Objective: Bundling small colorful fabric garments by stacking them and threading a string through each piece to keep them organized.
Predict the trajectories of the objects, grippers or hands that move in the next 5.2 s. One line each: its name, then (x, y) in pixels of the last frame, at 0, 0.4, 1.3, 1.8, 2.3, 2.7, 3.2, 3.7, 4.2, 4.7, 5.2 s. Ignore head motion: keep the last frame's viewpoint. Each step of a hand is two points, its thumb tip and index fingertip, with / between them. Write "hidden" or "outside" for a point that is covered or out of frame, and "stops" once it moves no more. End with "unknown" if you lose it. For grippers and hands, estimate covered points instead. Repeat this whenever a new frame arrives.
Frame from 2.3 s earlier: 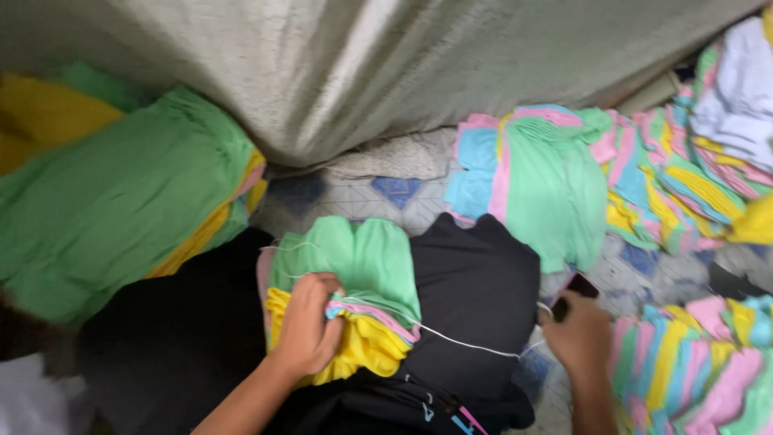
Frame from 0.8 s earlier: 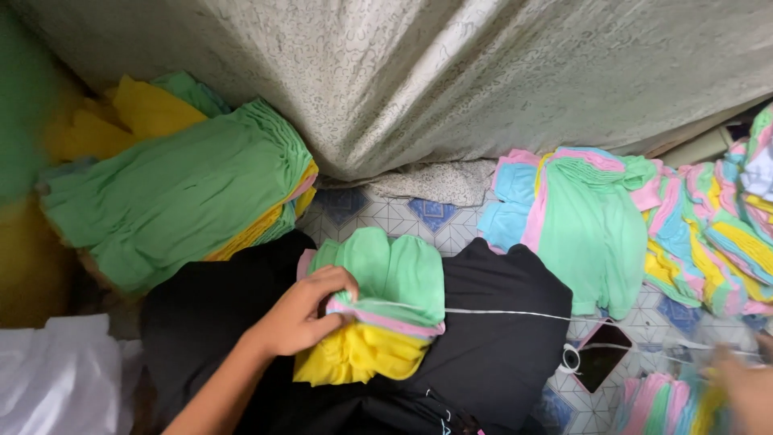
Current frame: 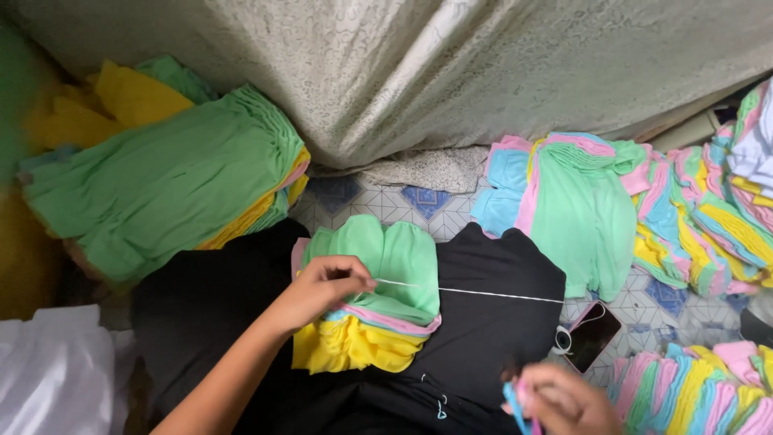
stack of green, pink, blue and yellow shorts: (368, 296) (368, 296) (368, 296) (368, 296) (368, 296) (368, 296) (368, 296) (365, 291) (358, 294) (340, 283) (363, 205)
pink and blue thread snips: (517, 399) (387, 312) (415, 304) (443, 324) (451, 326) (497, 337) (611, 342) (453, 410) (436, 399) hidden hidden
white string: (471, 292) (444, 294) (434, 288) (480, 318) (480, 308) (462, 313) (495, 309) (486, 332) stops
left hand: (365, 285)/(371, 291) (367, 282)/(370, 288) (380, 268)/(387, 269) (405, 282)/(415, 290) (417, 314)/(424, 312) (441, 324)/(441, 325) (438, 309)/(445, 311) (371, 332)/(390, 268) (362, 326)/(374, 278) (334, 297)/(357, 253) (367, 211)/(357, 166)
right hand: (522, 403)/(515, 390) (376, 321)/(382, 320) (385, 303)/(381, 287) (414, 303)/(408, 293) (432, 330)/(431, 320) (451, 344)/(485, 352) (541, 337)/(559, 339) (452, 416)/(436, 408) (394, 319)/(399, 282) (398, 272)/(392, 244) (423, 171)/(409, 164)

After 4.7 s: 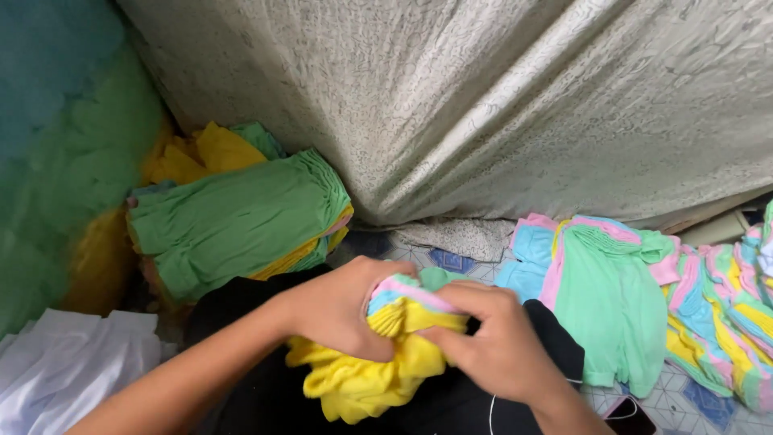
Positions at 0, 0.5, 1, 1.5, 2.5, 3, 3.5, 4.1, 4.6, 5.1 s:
stack of green, pink, blue and yellow shorts: (386, 338) (410, 275) (447, 289) (426, 246) (376, 357) (378, 353) (379, 343) stops
left hand: (381, 350)/(405, 314) (414, 280)/(408, 241) (438, 221)/(473, 180) (420, 200)/(427, 161) (366, 345)/(385, 299) (160, 391)/(176, 402) (182, 329)/(158, 331) (395, 381)/(418, 344) (398, 375)/(415, 335) (398, 365)/(413, 330)
right hand: (436, 338)/(432, 312) (464, 253)/(452, 245) (481, 267)/(469, 216) (507, 267)/(480, 174) (422, 346)/(421, 318) (429, 353)/(432, 342) (426, 344)/(429, 334) (430, 345)/(432, 323) (426, 339)/(425, 328) (419, 358)/(425, 326)

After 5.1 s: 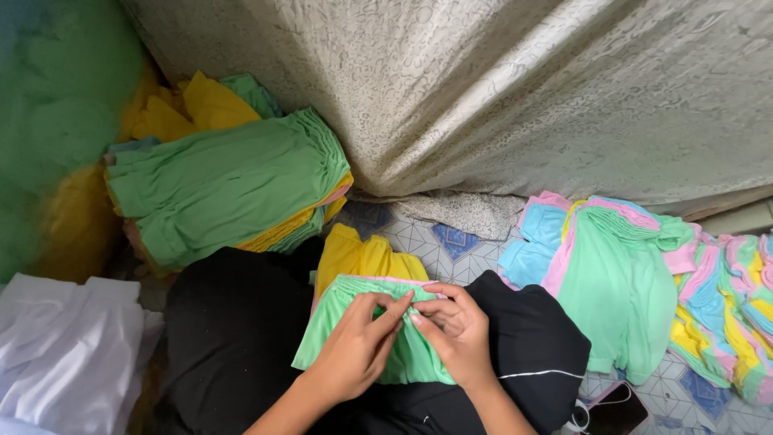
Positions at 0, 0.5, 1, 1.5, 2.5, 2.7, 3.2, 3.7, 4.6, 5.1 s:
left hand: (395, 331)/(413, 296) (393, 337)/(419, 300) (390, 335)/(407, 299) (391, 332)/(409, 295) (390, 330)/(411, 293) (396, 333)/(419, 294) (387, 335)/(410, 298) (386, 336)/(410, 297) (377, 338)/(406, 296) (360, 345)/(388, 302)
right hand: (417, 324)/(425, 292) (437, 300)/(425, 291) (428, 309)/(428, 296) (420, 321)/(422, 279) (431, 302)/(430, 284) (423, 317)/(425, 285) (437, 315)/(445, 291) (425, 317)/(436, 284) (440, 292)/(423, 286) (422, 310)/(424, 300)

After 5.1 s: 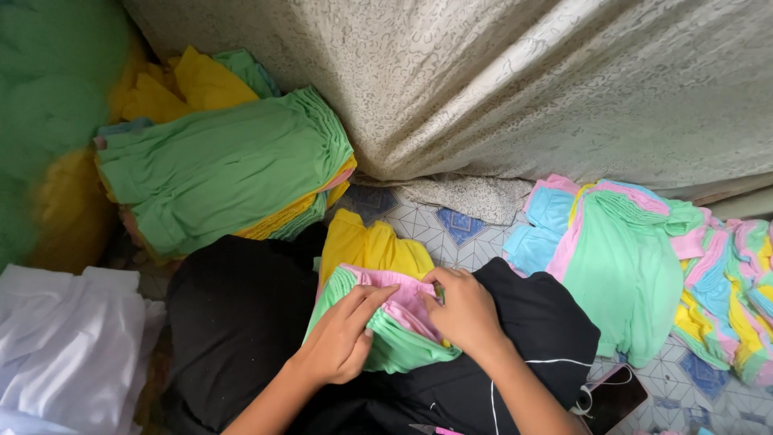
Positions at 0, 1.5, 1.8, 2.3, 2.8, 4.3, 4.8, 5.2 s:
left hand: (364, 334)/(393, 290) (365, 347)/(398, 299) (367, 346)/(400, 297) (373, 342)/(405, 295) (375, 342)/(409, 296) (370, 336)/(402, 288) (369, 332)/(394, 287) (363, 334)/(401, 295)
right hand: (426, 296)/(427, 286) (425, 304)/(426, 289) (432, 304)/(434, 290) (433, 305)/(431, 283) (420, 313)/(421, 302) (418, 301)/(414, 277) (418, 295)/(408, 269) (447, 272)/(412, 269)

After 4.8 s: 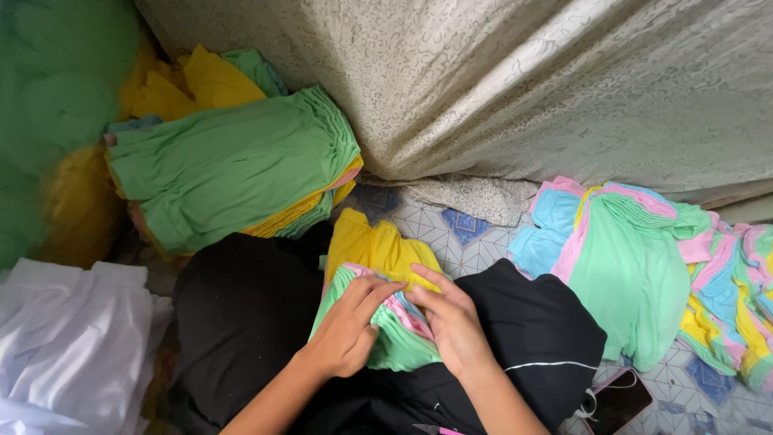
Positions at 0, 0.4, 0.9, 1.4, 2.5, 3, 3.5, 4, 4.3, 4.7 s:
left hand: (373, 332)/(399, 287) (368, 335)/(406, 295) (358, 343)/(399, 296) (362, 335)/(397, 285) (363, 335)/(394, 287) (356, 368)/(398, 320) (355, 345)/(392, 290) (355, 336)/(387, 274) stops
right hand: (423, 295)/(413, 269) (453, 272)/(417, 269) (422, 281)/(425, 274) (419, 280)/(426, 274) (399, 310)/(395, 304) (380, 264)/(374, 265) (438, 274)/(430, 263) (403, 297)/(410, 244) (398, 300)/(404, 246) (412, 311)/(401, 255)

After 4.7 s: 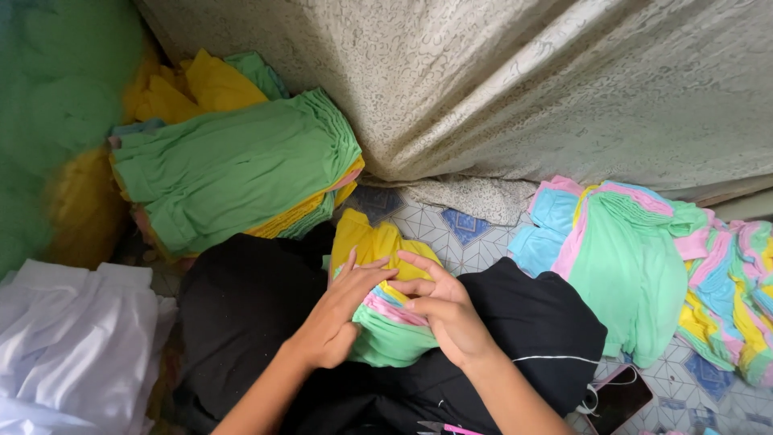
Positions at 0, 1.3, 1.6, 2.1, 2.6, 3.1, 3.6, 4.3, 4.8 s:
stack of green, pink, blue and yellow shorts: (384, 291) (386, 294) (382, 292) (386, 291) (399, 301) (411, 302) stops
left hand: (356, 331)/(393, 274) (360, 338)/(397, 276) (358, 335)/(393, 274) (366, 330)/(389, 274) (369, 319)/(415, 274) (378, 315)/(428, 275) (379, 319)/(426, 274) (374, 324)/(418, 275) (376, 322)/(419, 274)
right hand: (413, 308)/(401, 254) (408, 282)/(403, 244) (400, 296)/(405, 244) (391, 305)/(405, 255) (438, 310)/(438, 277) (618, 394)/(613, 382) (574, 427)/(577, 418) (590, 426)/(584, 414) (606, 417)/(609, 421)

